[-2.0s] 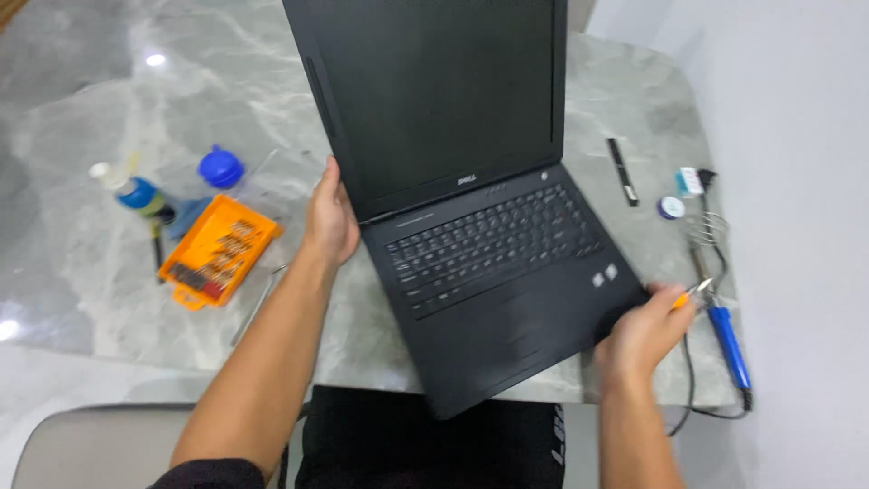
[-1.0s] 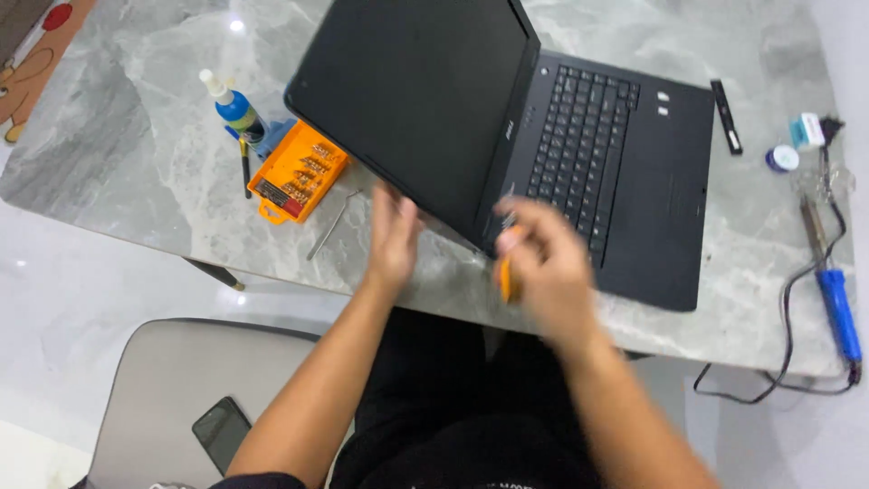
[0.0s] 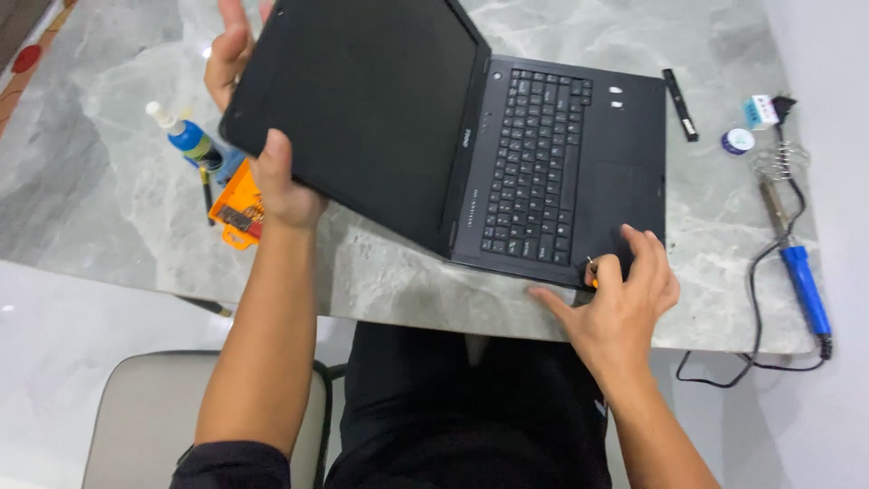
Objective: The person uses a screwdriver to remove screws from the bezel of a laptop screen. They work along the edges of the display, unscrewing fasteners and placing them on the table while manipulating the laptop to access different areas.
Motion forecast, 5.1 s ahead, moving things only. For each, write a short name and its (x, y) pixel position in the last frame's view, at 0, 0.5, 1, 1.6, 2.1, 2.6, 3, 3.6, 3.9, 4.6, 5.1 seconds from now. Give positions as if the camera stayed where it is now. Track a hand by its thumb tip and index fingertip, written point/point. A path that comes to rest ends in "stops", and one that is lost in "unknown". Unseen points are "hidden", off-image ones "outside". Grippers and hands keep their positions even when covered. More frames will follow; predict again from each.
black Dell laptop: (477, 140) (489, 124) (488, 79) (499, 84) (494, 92) stops
orange and black screwdriver: (593, 278) (606, 267) (636, 189) (569, 213) (516, 233) (508, 233) (501, 230) (506, 225) (506, 232) stops
left hand: (280, 127)/(245, 57) (304, 107)/(277, 60) (344, 73)/(304, 20) (373, 117)/(330, 62) (468, 193)/(395, 147) (466, 147)/(348, 116) (460, 141)/(404, 105) (474, 174)/(435, 125) (474, 175)/(440, 127) (455, 194)/(420, 132) (477, 157)/(455, 128)
right hand: (533, 286)/(594, 284) (549, 275)/(606, 282) (577, 215)/(638, 208) (518, 191)/(514, 207) (497, 222)/(506, 220) (494, 227)/(496, 220) (491, 224)/(492, 224) stops

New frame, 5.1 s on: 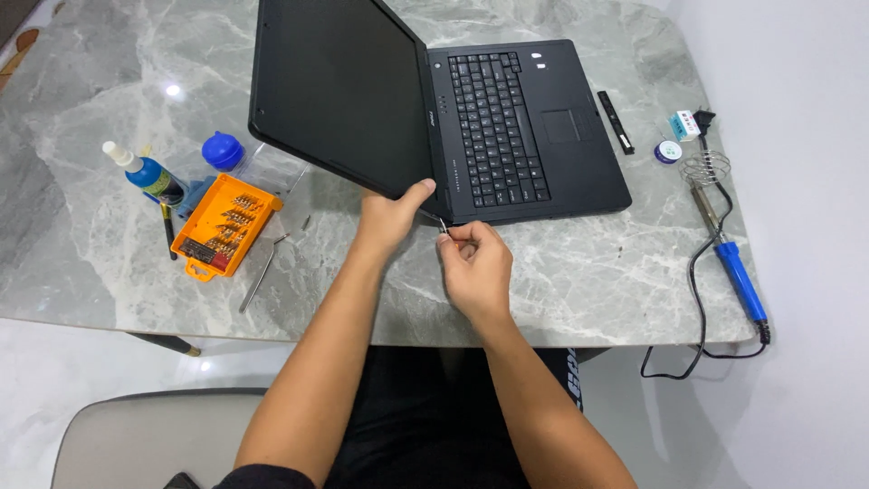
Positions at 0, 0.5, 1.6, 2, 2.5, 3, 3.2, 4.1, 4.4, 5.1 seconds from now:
orange and black screwdriver: (456, 246) (449, 242) (445, 239) (442, 238) (436, 236) (443, 258) (439, 239) stops
left hand: (431, 179)/(409, 153) (421, 196)/(405, 167) (405, 194)/(353, 157) (276, 149)/(239, 77) (255, 139)/(263, 83) (254, 142)/(263, 81) (250, 138)/(259, 78) (257, 142)/(263, 83) (258, 143)/(262, 83) (266, 155)/(269, 97)
right hand: (445, 239)/(448, 239) (436, 235)/(440, 235) (434, 236)/(438, 234) (431, 228)/(436, 237) (426, 226)/(430, 233) (424, 221)/(431, 228) (423, 221)/(426, 229) (420, 221)/(428, 226) (423, 219)/(430, 224) (417, 225)/(420, 229)

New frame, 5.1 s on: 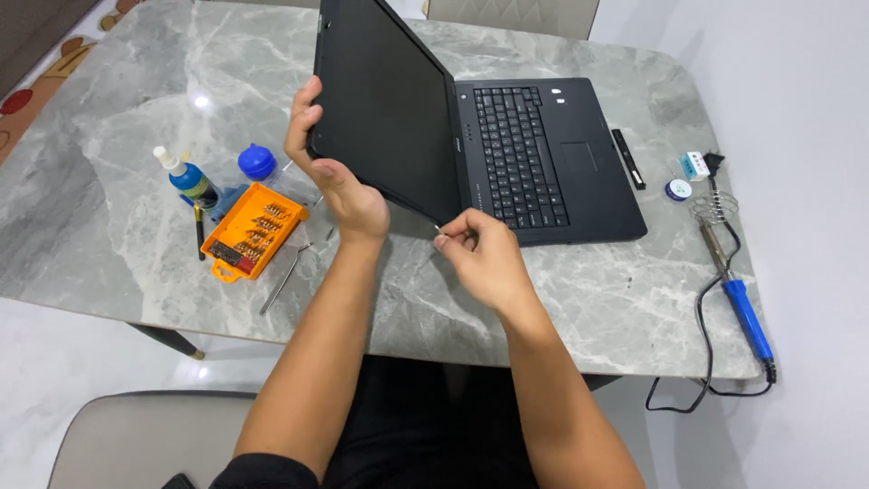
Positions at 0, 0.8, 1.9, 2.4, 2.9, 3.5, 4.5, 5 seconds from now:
orange and black screwdriver: (458, 246) (467, 246) (471, 242) (455, 250) (459, 241) (502, 235) (503, 231) (507, 230)
left hand: (316, 163)/(322, 112) (327, 158)/(325, 104) (329, 151)/(338, 111) (331, 146)/(340, 104) (390, 180)/(307, 104) (450, 230)/(384, 168) (466, 241)/(433, 200) (468, 238)/(435, 202)
right hand: (439, 238)/(441, 242) (454, 238)/(449, 239) (455, 233)/(455, 238) (448, 234)/(447, 233) (451, 231)/(443, 221) (478, 225)/(479, 213) (479, 240)/(474, 220) (483, 241)/(477, 218)

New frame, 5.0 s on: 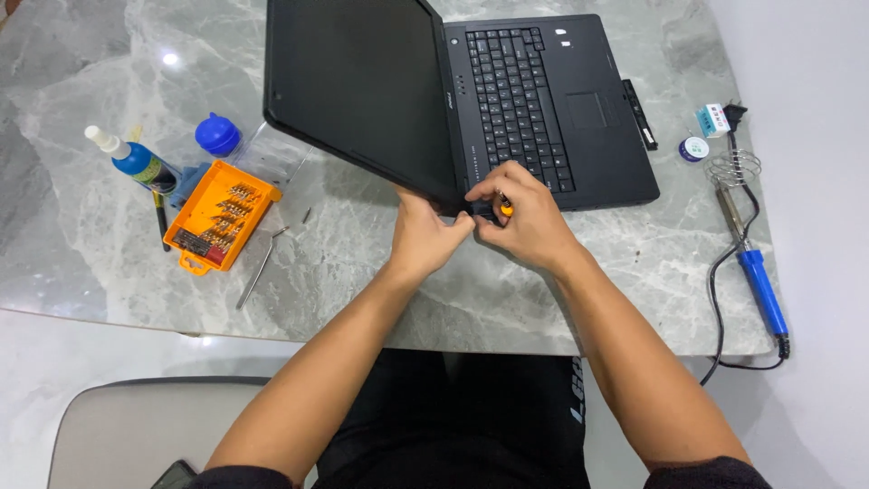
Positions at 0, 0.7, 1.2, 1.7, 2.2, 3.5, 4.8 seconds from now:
orange and black screwdriver: (505, 208) (499, 210) (501, 212) (496, 206) (476, 213) hidden (478, 46)
left hand: (462, 217)/(424, 177) (466, 215)/(437, 190) (464, 211)/(436, 188) (464, 211)/(434, 196) (462, 210)/(432, 192) (460, 208)/(435, 199) (466, 213)/(456, 202)
right hand: (479, 221)/(471, 196) (469, 210)/(470, 198) (477, 207)/(474, 190) (473, 208)/(462, 183) (468, 201)/(461, 180) (471, 206)/(453, 175) (435, 45)/(430, 6)

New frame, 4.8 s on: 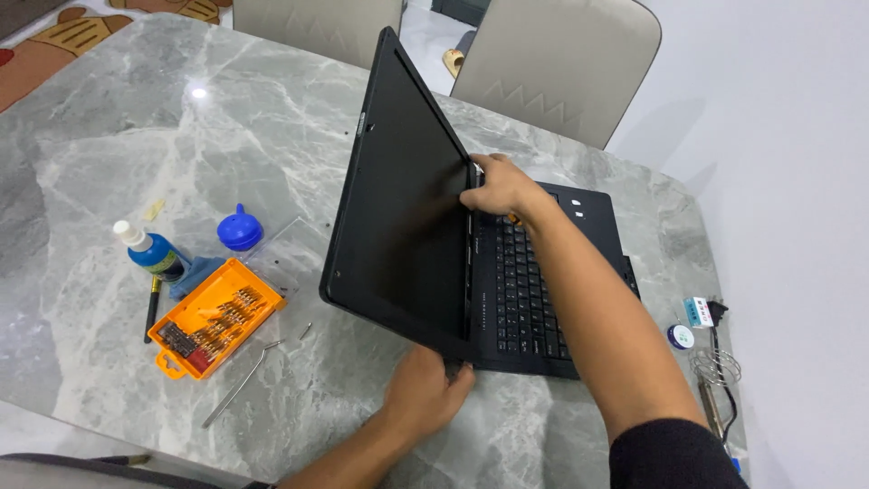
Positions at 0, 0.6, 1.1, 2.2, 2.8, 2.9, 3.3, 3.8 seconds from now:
black Dell laptop: (483, 247) (478, 247) (477, 245) (459, 290) (451, 306) stops
orange and black screwdriver: (505, 208) (508, 199) (504, 182) (583, 241) (600, 245) (621, 267) (659, 364) (652, 395)
left hand: (468, 366)/(458, 348) (466, 369)/(456, 366) (462, 363)/(459, 358) (410, 423)/(403, 422) (400, 455)/(396, 438) (399, 453)/(391, 442) (396, 448)/(392, 418) (395, 448)/(394, 436)
right hand: (468, 201)/(469, 162) (471, 196)/(468, 164) (470, 170)/(472, 166) (542, 226)/(541, 227) (573, 219)/(581, 215) (596, 217)/(607, 218) (641, 314)/(656, 321) (635, 350)/(647, 346)

